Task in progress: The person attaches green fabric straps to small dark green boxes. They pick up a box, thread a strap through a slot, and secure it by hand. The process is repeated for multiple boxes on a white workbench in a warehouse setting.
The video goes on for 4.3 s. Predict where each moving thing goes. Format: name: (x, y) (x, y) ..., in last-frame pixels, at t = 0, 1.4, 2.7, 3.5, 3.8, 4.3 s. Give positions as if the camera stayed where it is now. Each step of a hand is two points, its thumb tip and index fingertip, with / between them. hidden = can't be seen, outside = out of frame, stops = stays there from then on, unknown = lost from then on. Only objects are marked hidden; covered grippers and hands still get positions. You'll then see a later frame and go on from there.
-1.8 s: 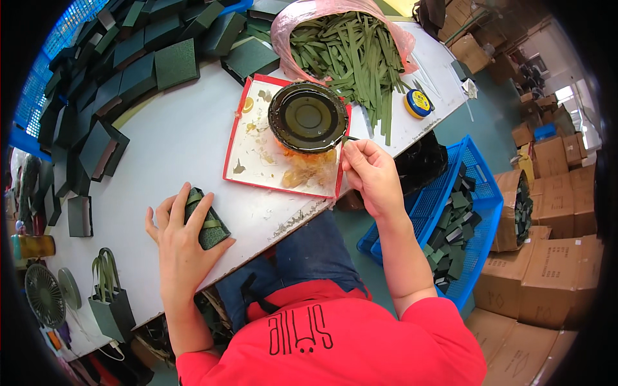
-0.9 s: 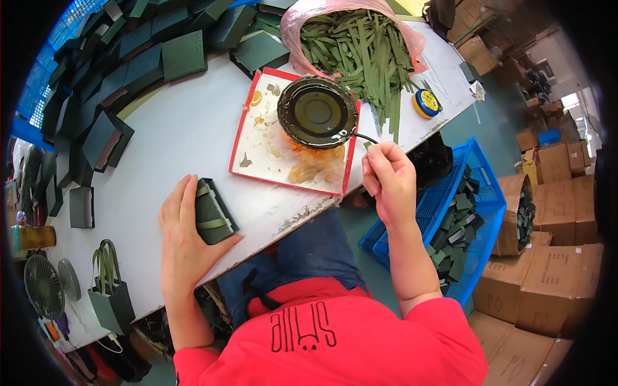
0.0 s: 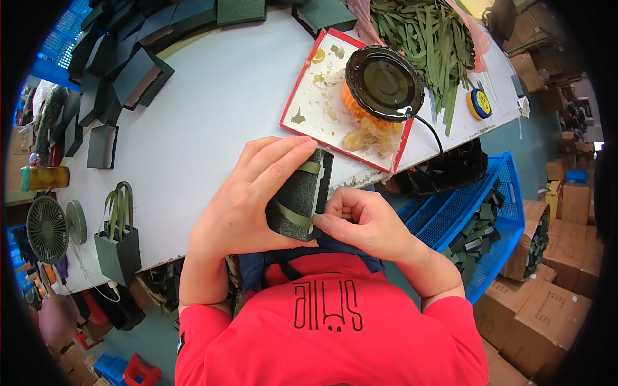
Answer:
small dark green box: (300, 195) (281, 183) (292, 207) (299, 206) (306, 210) (308, 218)
green fabric strap: (317, 220) (333, 198) (365, 195) (368, 193) (363, 226) (356, 236)
left hand: (307, 230)/(316, 146) (290, 214)/(282, 136) (300, 242)/(298, 163) (306, 241)/(307, 162) (310, 244)/(318, 159) (312, 249)/(328, 168)
right hand: (320, 221)/(330, 227) (430, 169)/(421, 171) (408, 137)/(396, 137) (407, 129)/(401, 139) (364, 187)/(364, 189) (336, 198)/(345, 206)

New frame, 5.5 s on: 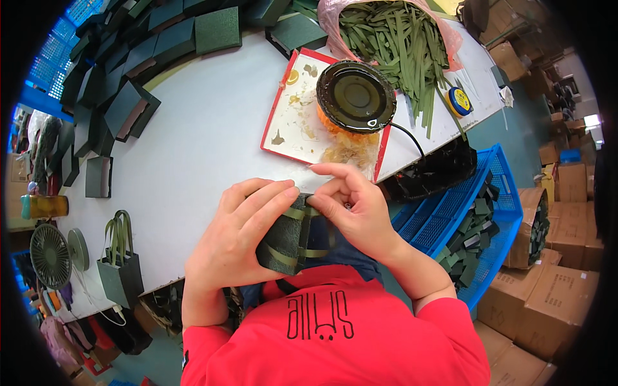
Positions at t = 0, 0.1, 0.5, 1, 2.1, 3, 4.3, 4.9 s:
small dark green box: (285, 235) (284, 233) (272, 227) (278, 233) (268, 242) (276, 232) (252, 224) (173, 217)
green fabric strap: (331, 237) (332, 231) (331, 223) (333, 230) (345, 255) (325, 226) (306, 211) (205, 184)
left hand: (289, 257)/(295, 190) (288, 256)/(291, 188) (283, 259)/(273, 179) (287, 257)/(281, 185) (280, 283)/(266, 188) (282, 252)/(283, 191) (268, 252)/(253, 183) (209, 236)/(164, 186)
right hand: (320, 198)/(321, 169) (343, 186)/(349, 166) (518, 205)/(513, 187) (335, 192)/(329, 186) (345, 186)/(333, 192) (360, 170)/(341, 155) (508, 183)/(503, 173) (383, 171)/(374, 185)

